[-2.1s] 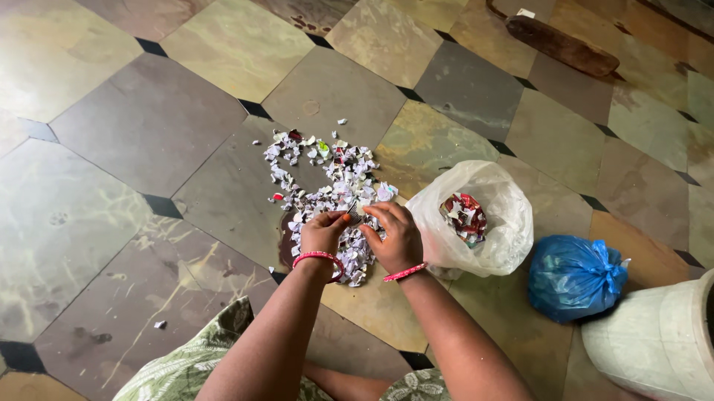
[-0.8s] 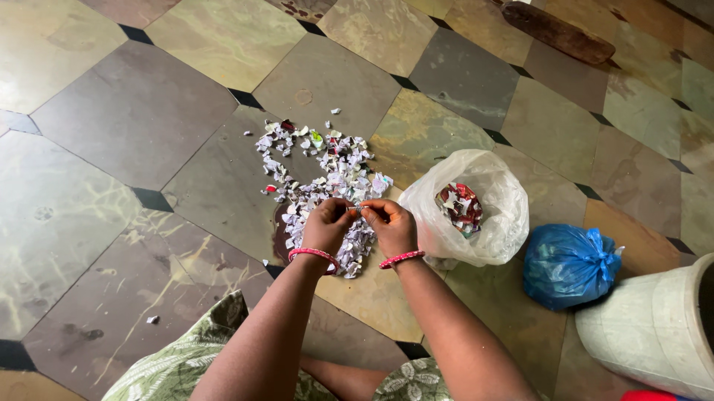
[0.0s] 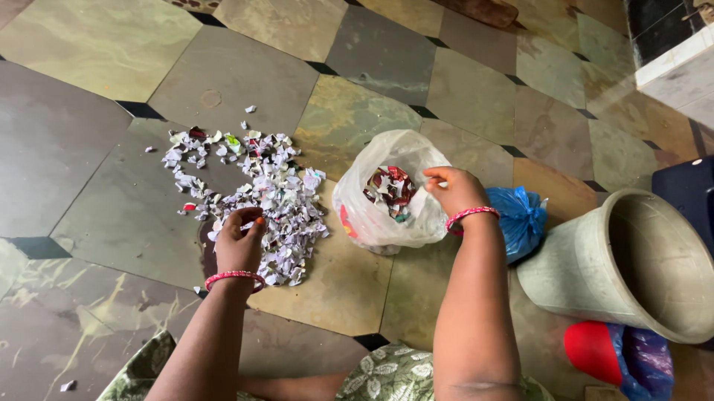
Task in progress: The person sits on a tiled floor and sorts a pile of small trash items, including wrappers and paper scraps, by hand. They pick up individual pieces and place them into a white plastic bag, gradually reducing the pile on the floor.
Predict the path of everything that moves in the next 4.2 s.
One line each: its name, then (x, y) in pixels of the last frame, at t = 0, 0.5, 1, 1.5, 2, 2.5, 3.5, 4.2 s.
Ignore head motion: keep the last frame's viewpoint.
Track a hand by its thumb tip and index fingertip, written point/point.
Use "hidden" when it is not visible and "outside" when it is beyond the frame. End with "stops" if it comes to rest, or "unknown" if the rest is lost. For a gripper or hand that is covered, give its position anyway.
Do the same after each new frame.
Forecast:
small white paper scrap: hidden hidden hidden hidden hidden hidden (284, 247) (291, 225)
left hand: (261, 221)/(259, 213) (257, 219)/(254, 212) (248, 218)/(247, 211) (238, 213)/(238, 206) (246, 216)/(246, 210) (248, 214)/(248, 209) (251, 213)/(252, 208) (289, 230)/(284, 230)
right hand: (430, 178)/(427, 168) (331, 197)/(322, 183) (323, 236)/(312, 209) (285, 269)/(267, 260) (299, 254)/(282, 236) (316, 220)/(307, 211) (284, 255)/(283, 246) (297, 228)/(292, 221)

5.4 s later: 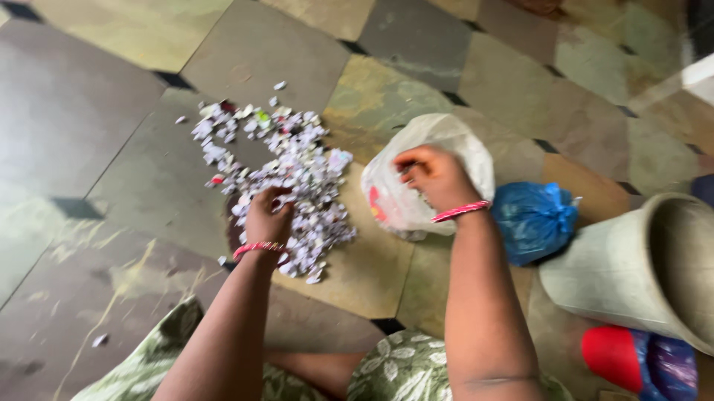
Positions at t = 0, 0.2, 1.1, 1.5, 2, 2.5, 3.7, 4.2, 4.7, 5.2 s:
left hand: (291, 204)/(288, 190) (277, 200)/(269, 186) (260, 190)/(225, 210) (251, 176)/(246, 182) (282, 198)/(269, 192) (286, 201)/(272, 192) (288, 205)/(290, 195) (289, 204)/(289, 194) (292, 205)/(291, 192) (313, 212)/(305, 206)
right hand: (412, 174)/(397, 166) (341, 234)/(320, 234) (297, 277)/(274, 280) (334, 217)/(314, 206) (326, 222)/(314, 186) (330, 211)/(318, 198) (333, 208)/(324, 200) (329, 222)/(309, 211) (324, 211)/(310, 197) (321, 206)/(306, 194)

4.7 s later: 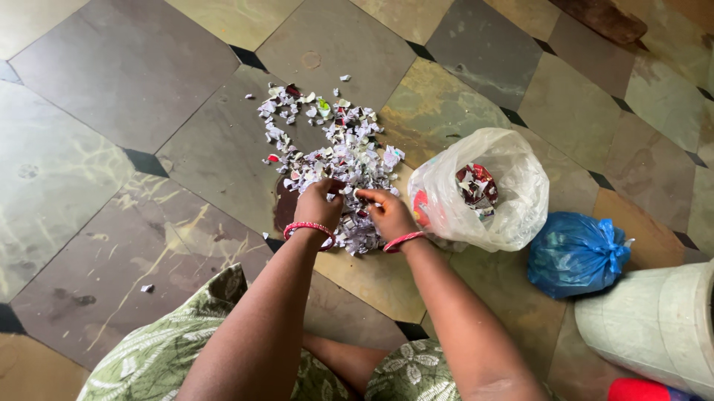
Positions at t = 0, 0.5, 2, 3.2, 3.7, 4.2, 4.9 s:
small crumpled paper scrap: hidden (353, 199) (366, 200) (360, 196) (366, 191) hidden hidden
left hand: (343, 195)/(344, 183) (363, 206)/(355, 198) (368, 204)/(365, 203) (357, 197)/(351, 194) (360, 195)/(361, 193) (341, 187)/(342, 183) (332, 190)/(332, 186)
right hand: (370, 207)/(359, 191) (368, 201)/(357, 188) (374, 198)/(373, 190) (366, 204)/(365, 194) (372, 195)/(375, 189) (516, 181)/(511, 173) (395, 244)/(390, 242)

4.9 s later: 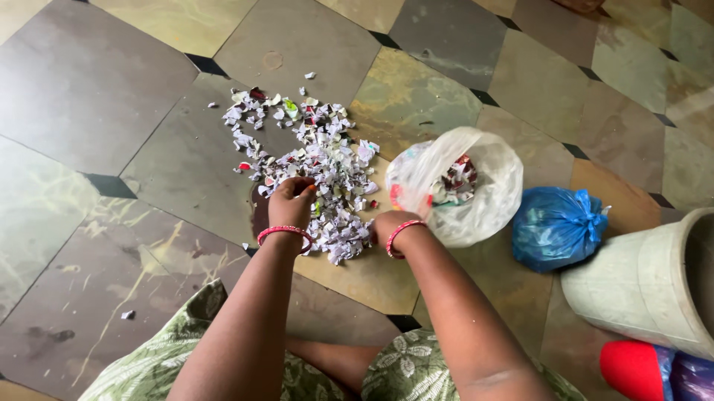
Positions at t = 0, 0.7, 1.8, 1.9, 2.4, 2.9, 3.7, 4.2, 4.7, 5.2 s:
white plastic bag: (456, 186) (456, 186) (456, 186) (456, 186) (456, 186) (476, 174) (469, 174) (466, 191) (458, 193) (458, 193)
clump of white printed paper scraps: hidden (370, 156) (364, 177) (363, 180) (369, 195) hidden hidden hidden hidden hidden
left hand: (312, 189)/(312, 185) (331, 230)/(325, 231) (333, 200)/(330, 191) (341, 200)/(335, 183) (353, 198)/(356, 192) (340, 196)/(335, 192) (335, 196)/(335, 192) (335, 192)/(330, 189) (341, 190)/(340, 188) (343, 187)/(344, 188)
right hand: (382, 237)/(377, 236) (384, 209)/(378, 181) (369, 177)/(363, 167) (369, 181)/(361, 172) (371, 200)/(377, 185) (424, 182)/(450, 150) (465, 202)/(447, 188) (441, 188)/(430, 159) (366, 185)/(358, 168) (359, 190)/(360, 178)

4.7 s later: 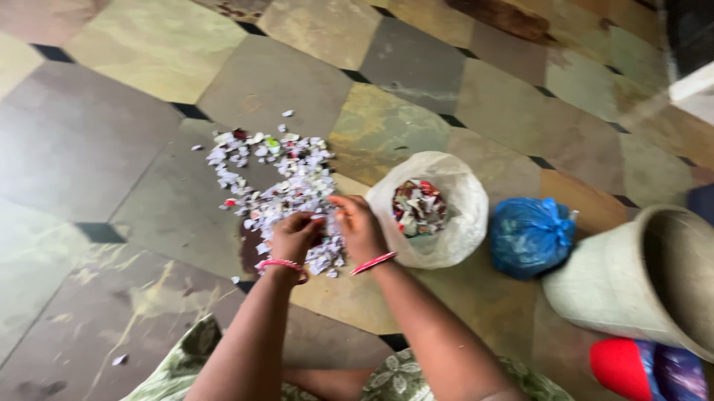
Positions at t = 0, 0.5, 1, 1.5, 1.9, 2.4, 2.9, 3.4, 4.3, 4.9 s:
white paper piece: (318, 217) (329, 214) (330, 217) (326, 217) (331, 212) (416, 183) hidden hidden hidden hidden
left hand: (319, 219)/(318, 218) (319, 217)/(320, 217) (325, 222)/(323, 217) (324, 224)/(308, 193) (322, 218)/(314, 196) (307, 213)/(310, 210) (324, 218)/(325, 214) (322, 220)/(322, 218) (296, 221)/(294, 204) (293, 218)/(290, 203)
right hand: (339, 212)/(331, 198) (335, 217)/(335, 206) (340, 221)/(332, 210) (333, 221)/(331, 211) (332, 222)/(330, 207) (420, 186)/(415, 166) (334, 223)/(331, 215) (332, 231)/(324, 214) (431, 189)/(424, 172) (347, 249)/(333, 231)

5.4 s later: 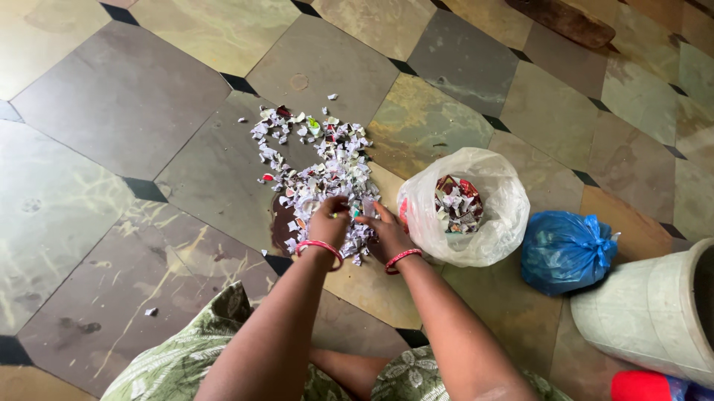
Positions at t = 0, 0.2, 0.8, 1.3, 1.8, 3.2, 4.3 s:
left hand: (346, 213)/(347, 201) (362, 226)/(361, 215) (366, 221)/(365, 213) (362, 216)/(362, 211) (360, 203)/(365, 209) (331, 192)/(332, 186) (352, 217)/(357, 200)
right hand: (375, 241)/(360, 218) (380, 229)/(371, 205) (374, 213)/(374, 204) (370, 216)/(370, 209) (372, 212)/(370, 203) (368, 239)/(358, 217) (361, 221)/(355, 211)

